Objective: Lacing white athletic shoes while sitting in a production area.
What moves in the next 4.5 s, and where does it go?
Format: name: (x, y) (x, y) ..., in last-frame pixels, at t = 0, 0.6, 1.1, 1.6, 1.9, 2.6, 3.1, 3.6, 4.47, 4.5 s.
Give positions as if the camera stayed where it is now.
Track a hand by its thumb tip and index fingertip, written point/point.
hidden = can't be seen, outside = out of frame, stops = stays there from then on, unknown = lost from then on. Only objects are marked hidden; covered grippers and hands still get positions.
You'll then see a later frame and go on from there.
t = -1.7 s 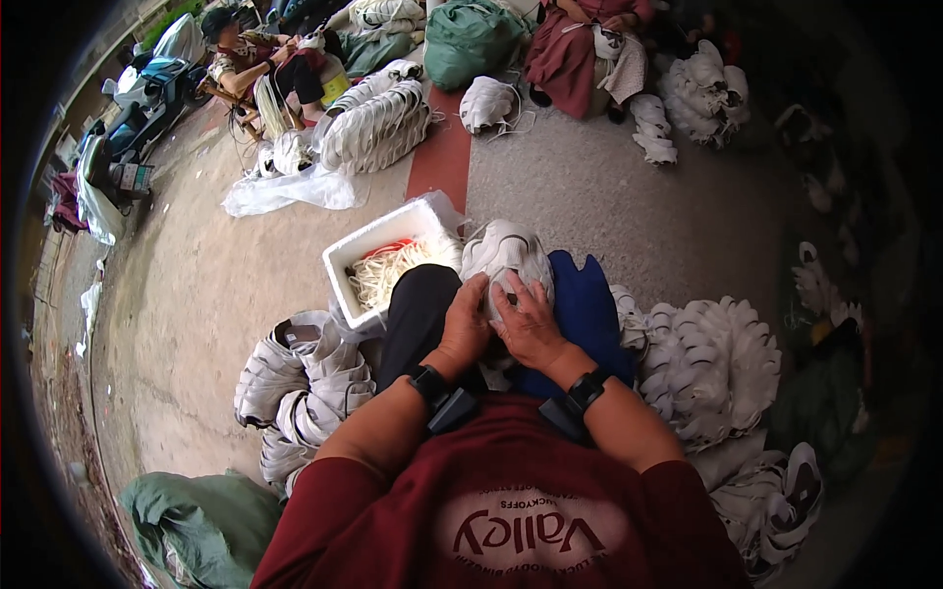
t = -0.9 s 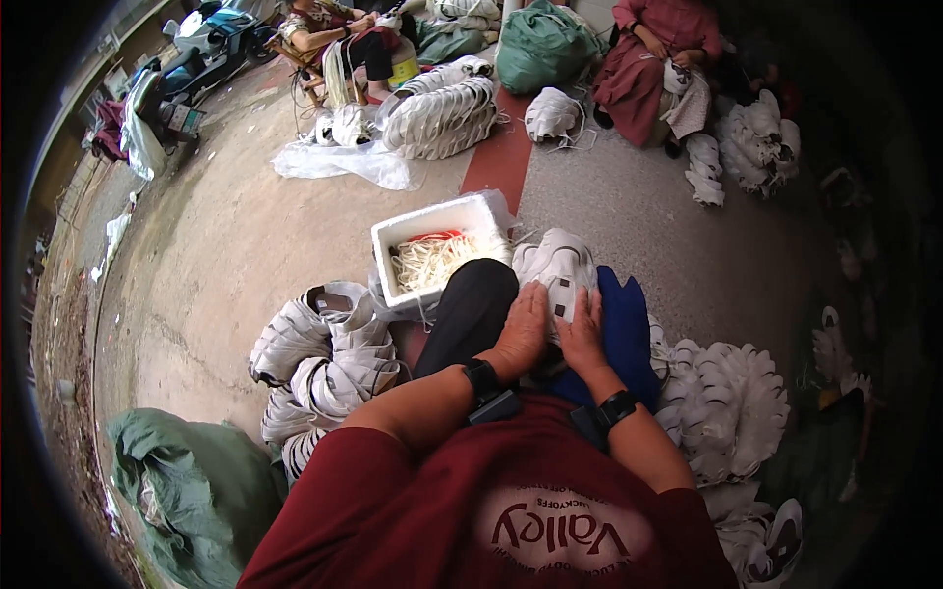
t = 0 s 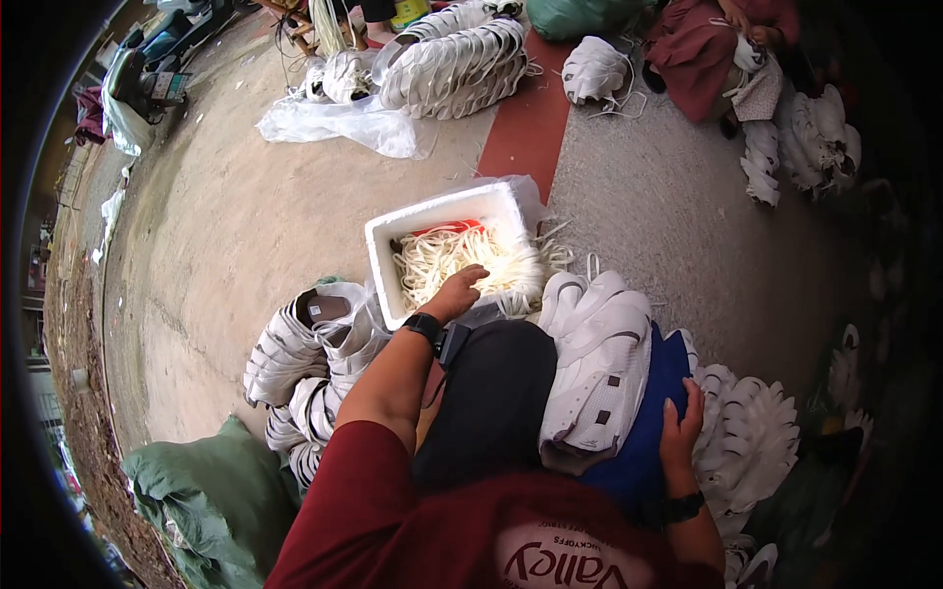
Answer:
bunch of white shoelaces: hidden (514, 271) (511, 262) (506, 408) (634, 497) (548, 489) stops
single white shoelace: hidden hidden hidden hidden hidden hidden (578, 500) (587, 436) (606, 416) (602, 407)
left hand: (473, 292)/(485, 273) (500, 271)/(502, 265) (480, 263)/(485, 263) (508, 421)/(523, 393) (507, 499)/(526, 467) (398, 420)/(401, 410) (531, 478)/(536, 443) (371, 359)/(379, 366) (598, 424)/(596, 412) (589, 415)/(586, 405)
right hand: (671, 403)/(686, 381) (662, 414)/(681, 384) (661, 401)/(681, 378) (497, 443)/(495, 369) (732, 482)/(724, 474) (630, 493)/(631, 488) (630, 497)/(631, 500) (693, 476)/(690, 475) (610, 419)/(617, 417) (610, 411)/(618, 409)

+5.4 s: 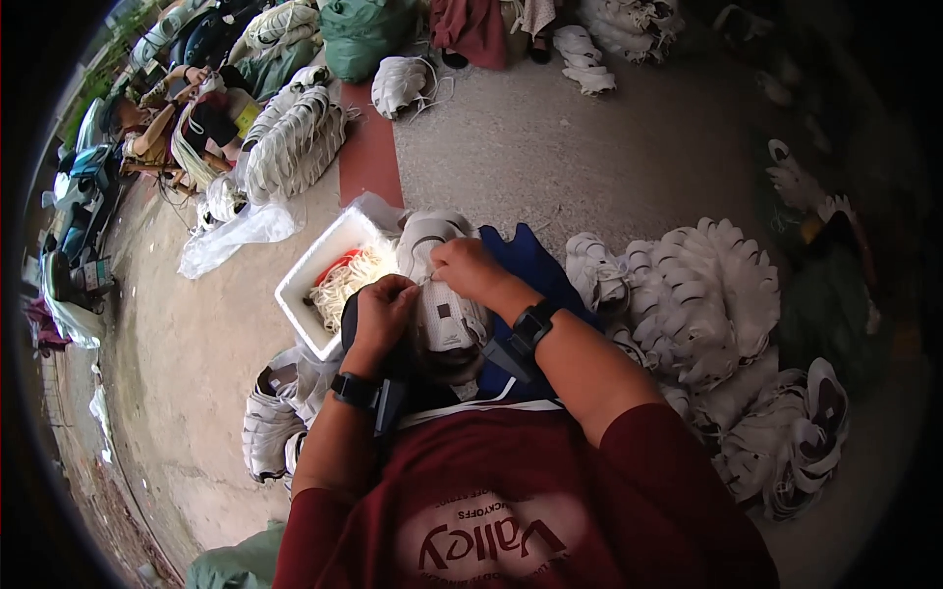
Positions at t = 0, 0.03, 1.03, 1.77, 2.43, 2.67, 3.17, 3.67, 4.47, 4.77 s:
single white shoelace: (426, 281) (425, 283) (433, 274) (439, 275) (449, 268) stops
left hand: (413, 289)/(413, 291) (415, 289)/(415, 291) (422, 282)/(419, 279) (430, 282)/(423, 275) (349, 304)/(346, 300) (278, 334)/(279, 331) (235, 414)/(234, 412) (280, 385)/(284, 395) (443, 301)/(445, 293) (440, 299)/(438, 304)
right hand: (433, 273)/(445, 268) (435, 274)/(446, 268) (438, 281)/(444, 268) (455, 268)/(455, 269) (582, 239)/(581, 238) (762, 251)/(763, 251) (805, 303)/(811, 293) (685, 290)/(692, 292) (467, 264)/(474, 262) (462, 260)/(467, 260)

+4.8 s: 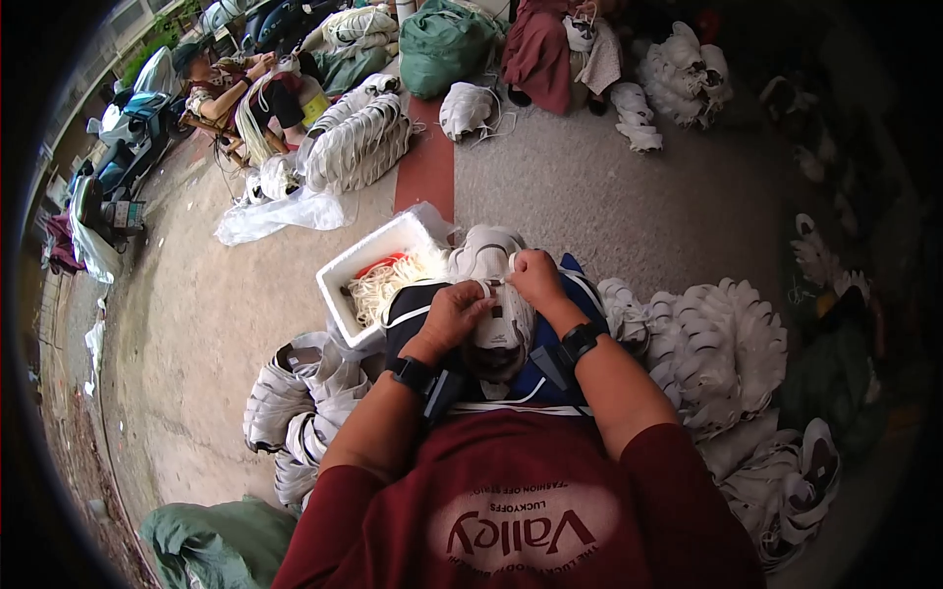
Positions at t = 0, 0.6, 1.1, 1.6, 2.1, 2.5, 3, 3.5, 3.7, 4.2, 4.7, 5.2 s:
stack of white shoe uppers: (492, 294) (492, 287) (489, 280) (489, 294) (491, 289) (494, 281) (491, 282) (491, 271) (491, 273) (494, 291) (494, 296) (497, 300)
single white shoelace: (498, 281) (508, 283) (517, 285) (484, 291) (482, 279) (499, 276) (488, 277) (492, 276) (485, 285) (475, 283) (518, 307) (512, 313)
left hand: (489, 303)/(485, 307) (504, 297)/(499, 296) (507, 293)/(503, 293) (480, 296)/(478, 303) (479, 277)/(479, 275) (487, 279)/(483, 273) (486, 281)/(479, 281) (493, 288)/(483, 287) (486, 290)/(482, 287) (475, 288)/(472, 288) (482, 312)/(482, 308) (498, 323)/(499, 319)
right hand: (512, 275)/(516, 275) (518, 290)/(519, 287) (521, 289)/(517, 287) (495, 298)/(491, 289) (497, 295)/(494, 281) (496, 289)/(495, 279) (494, 282)/(498, 279) (494, 284)/(498, 282) (488, 293)/(496, 290) (495, 282)/(492, 287) (579, 265)/(580, 270) (513, 314)/(505, 322)

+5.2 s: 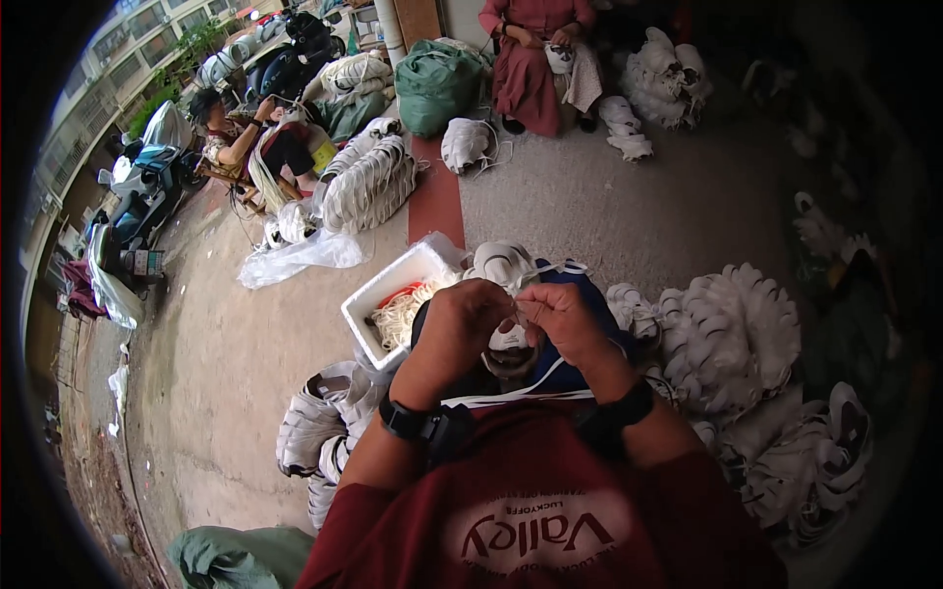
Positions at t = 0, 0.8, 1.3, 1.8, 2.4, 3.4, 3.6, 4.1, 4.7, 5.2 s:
stack of white shoe uppers: (504, 287) (504, 287) (504, 287) (504, 297) (507, 306) (511, 304) (507, 305) (503, 300) (500, 294) (498, 294)
single white shoelace: (516, 305) (510, 326) (505, 328) (516, 275) (507, 269) (557, 243) (544, 245) (432, 368) (490, 344) (485, 346)
left hand: (504, 315)/(505, 311) (503, 326)/(506, 323) (506, 344)/(503, 340) (507, 328)/(509, 310) (484, 291)/(482, 284) (479, 276)/(482, 281) (470, 278)/(471, 275) (517, 331)/(517, 332) (529, 337)/(513, 342) (529, 335)/(512, 340)
right hand: (516, 305)/(510, 314) (503, 328)/(508, 340) (504, 341)/(507, 351) (514, 262)/(520, 270) (625, 189)/(588, 178) (511, 193)/(499, 197) (493, 207)/(479, 200) (424, 318)/(427, 311) (521, 284)/(526, 285) (511, 275)/(516, 284)

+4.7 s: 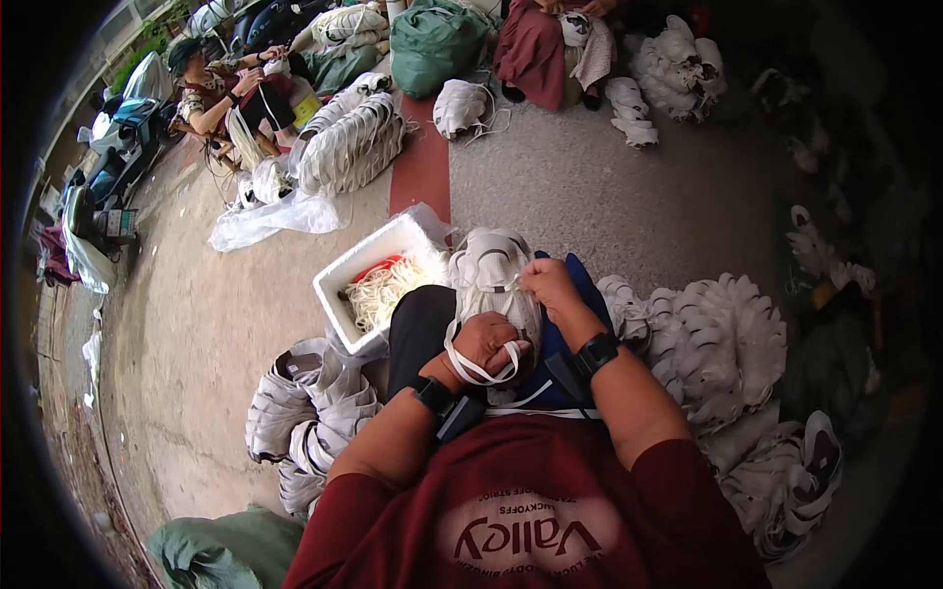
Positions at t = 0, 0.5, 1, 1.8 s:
single white shoelace: (479, 346) (474, 350) (493, 352) (517, 368)
left hand: (525, 347)/(506, 349) (525, 345)/(505, 348) (558, 429)/(528, 428) (573, 460)/(557, 444)
right hand: (517, 278)/(522, 279) (508, 270)/(513, 281) (487, 271)/(511, 274) (533, 301)/(528, 313)

